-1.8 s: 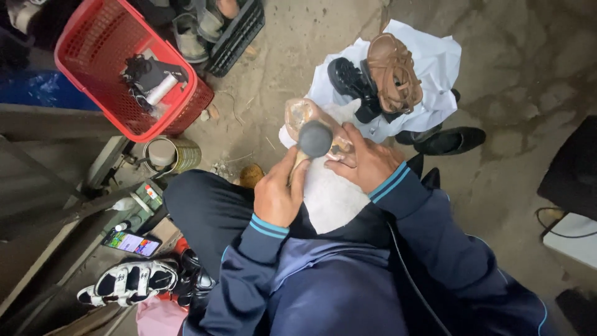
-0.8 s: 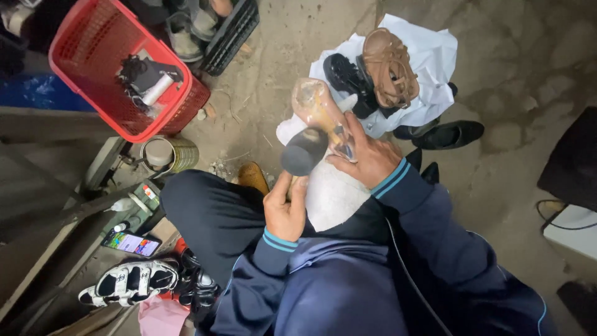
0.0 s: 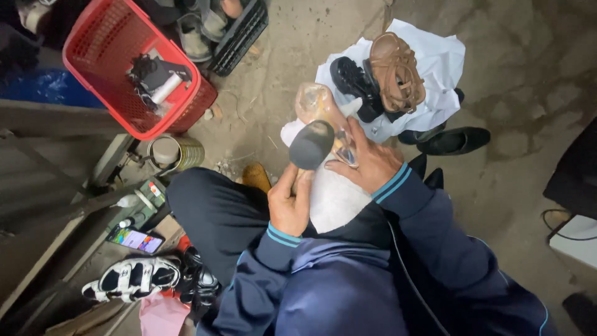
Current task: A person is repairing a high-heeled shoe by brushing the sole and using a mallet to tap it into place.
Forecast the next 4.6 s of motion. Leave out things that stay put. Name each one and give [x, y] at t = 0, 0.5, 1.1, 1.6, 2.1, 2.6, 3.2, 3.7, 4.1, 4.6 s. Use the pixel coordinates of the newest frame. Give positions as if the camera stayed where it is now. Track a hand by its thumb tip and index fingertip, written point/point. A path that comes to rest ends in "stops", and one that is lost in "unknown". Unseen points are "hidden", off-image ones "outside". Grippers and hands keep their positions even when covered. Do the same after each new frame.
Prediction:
rubber mallet with wooden handle: [309, 153] [295, 150] [281, 150] [282, 162] [274, 173] [248, 183] [229, 189] [247, 177] [267, 162] [263, 160]
beige high-heeled shoe: [326, 117] [338, 144] [350, 169] [349, 180] [351, 179] [346, 193] [278, 181] [284, 162] [292, 146] [295, 137]
left hand: [308, 176]/[302, 158] [296, 170]/[293, 155] [282, 173]/[281, 157] [282, 183]/[283, 171] [269, 196]/[268, 182] [248, 205]/[255, 199] [227, 210]/[214, 192] [243, 199]/[230, 178] [263, 182]/[252, 163] [266, 184]/[259, 165]
right hand: [328, 166]/[351, 116] [356, 185]/[363, 135] [374, 199]/[371, 151] [374, 214]/[371, 166] [371, 202]/[383, 169] [371, 212]/[375, 176] [305, 189]/[298, 158] [299, 182]/[303, 132] [301, 173]/[307, 133] [305, 163]/[317, 128]

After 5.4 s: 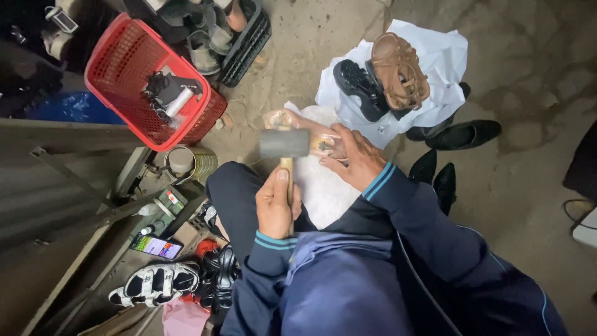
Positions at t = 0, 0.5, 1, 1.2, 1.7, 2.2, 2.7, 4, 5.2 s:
rubber mallet with wooden handle: [285, 151] [306, 161] [308, 162] [301, 163] [292, 158] [303, 159] [277, 150] [278, 133] [292, 150]
beige high-heeled shoe: [312, 134] [311, 124] [316, 124] [318, 121] [321, 137] [338, 150] [340, 150] [338, 152] [324, 140]
left hand: [283, 175]/[291, 161] [305, 180]/[292, 162] [309, 184]/[298, 169] [304, 190]/[295, 176] [292, 187]/[292, 178] [298, 182]/[291, 169] [278, 170]/[278, 159] [278, 154]/[275, 144] [294, 171]/[279, 150]
right hand: [324, 161]/[332, 126] [327, 158]/[334, 121] [332, 162]/[345, 124] [331, 163]/[348, 125] [341, 173]/[348, 133] [361, 179]/[360, 137] [358, 175]/[359, 137] [358, 177]/[357, 138] [328, 165]/[339, 127]

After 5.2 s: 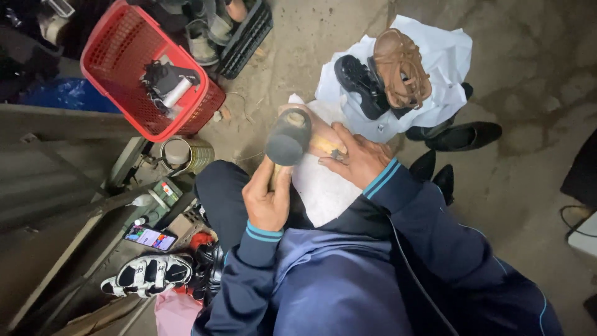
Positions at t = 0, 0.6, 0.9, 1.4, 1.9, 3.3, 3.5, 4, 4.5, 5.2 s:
rubber mallet with wooden handle: [286, 145] [276, 148] [210, 195] [229, 218] [239, 216] hidden hidden hidden hidden hidden
beige high-heeled shoe: [319, 135] [315, 131] [315, 130] [315, 122] [347, 113] [334, 131] [329, 125] [330, 121] [339, 128] [347, 141]
yellow shoe brush: hidden hidden hidden hidden hidden [195, 172] [262, 150] [327, 157] [320, 153] [294, 128]
left hand: [288, 166]/[272, 144] [263, 175]/[249, 163] [205, 212]/[201, 207] [240, 233]/[223, 225] [269, 216]/[268, 214] [208, 182]/[180, 175] [273, 171]/[246, 147] [325, 175]/[314, 147] [317, 172]/[304, 141] [294, 147]/[281, 119]
right hand: [322, 161]/[335, 123] [325, 164]/[338, 124] [326, 165]/[338, 125] [323, 158]/[337, 120] [347, 153]/[370, 117] [340, 168]/[356, 121] [329, 159]/[348, 116] [335, 169]/[346, 114] [342, 169]/[347, 120] [371, 173]/[366, 130]

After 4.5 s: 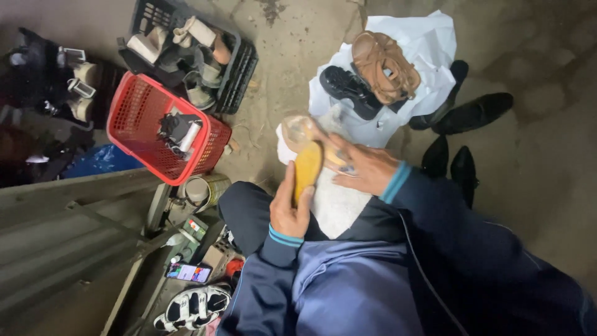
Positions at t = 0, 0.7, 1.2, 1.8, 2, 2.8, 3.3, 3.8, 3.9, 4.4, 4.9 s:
beige high-heeled shoe: [322, 143] [334, 152] [328, 152] [298, 147] [310, 150] [313, 151] [327, 156] [326, 155] [328, 153] [304, 147] [316, 140]
yellow shoe brush: [307, 171] [279, 153] [276, 148] [304, 164] [292, 166] [292, 160] [288, 154] [292, 164] [274, 155] [301, 176] [336, 190]
left hand: [309, 189]/[289, 163] [283, 170]/[266, 147] [280, 163]/[265, 143] [303, 184]/[290, 161] [297, 184]/[282, 158] [287, 182]/[278, 160] [290, 171]/[275, 147] [298, 182]/[278, 158] [279, 169]/[263, 155] [303, 195]/[287, 169] [330, 213]/[322, 185]
right hand: [332, 181]/[329, 133] [364, 178]/[350, 138] [363, 175]/[346, 137] [331, 177]/[325, 137] [326, 178]/[328, 138] [325, 177]/[327, 139] [351, 180]/[352, 139] [349, 180]/[352, 140] [354, 179]/[355, 137] [332, 146]/[319, 148] [349, 144]/[340, 161]

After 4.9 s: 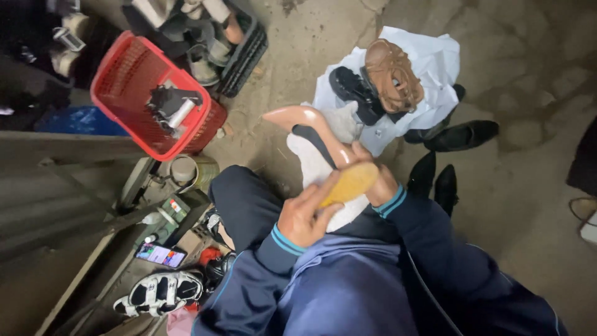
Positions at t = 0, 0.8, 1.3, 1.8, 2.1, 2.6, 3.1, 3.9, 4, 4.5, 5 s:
beige high-heeled shoe: [326, 135] [342, 158] [341, 154] [344, 157] [345, 152] [346, 147] [343, 148] [348, 146] [352, 147] [365, 150] [357, 150]
yellow shoe brush: [348, 185] [319, 149] [300, 149] [295, 147] [301, 143] [303, 143] [304, 141] [295, 133] [301, 138] [295, 142] [285, 134]
left hand: [338, 206]/[335, 178] [319, 173]/[303, 146] [304, 166]/[286, 139] [298, 164]/[279, 136] [304, 161]/[287, 132] [306, 158]/[290, 132] [307, 156]/[294, 131] [295, 150]/[284, 129] [301, 153]/[290, 130] [294, 161]/[282, 133] [286, 152]/[271, 129]
right hand: [359, 144]/[346, 160] [368, 155]/[343, 171] [367, 161]/[344, 171] [372, 162]/[346, 188] [386, 157]/[358, 178] [367, 192]/[384, 133] [344, 173]/[361, 127] [349, 162]/[357, 140] [358, 162]/[362, 144] [362, 167]/[356, 162] [359, 168]/[360, 178]

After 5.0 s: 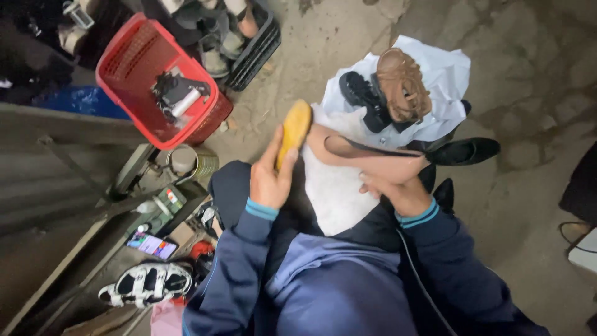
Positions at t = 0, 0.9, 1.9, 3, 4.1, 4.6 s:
beige high-heeled shoe: [364, 157] [365, 150] [366, 149] [356, 149] [339, 148] [346, 148]
yellow shoe brush: [293, 133] [328, 161] [325, 165] [310, 165] [337, 190] [348, 195]
left hand: [293, 152]/[280, 127] [327, 183]/[315, 154] [317, 188]/[308, 160] [310, 182]/[297, 153] [334, 211]/[325, 175] [344, 216]/[336, 181]
right hand: [364, 175]/[365, 185] [409, 151]/[372, 175] [429, 147]/[386, 171] [406, 149]/[361, 158] [375, 167]/[356, 143] [390, 164]/[348, 153]

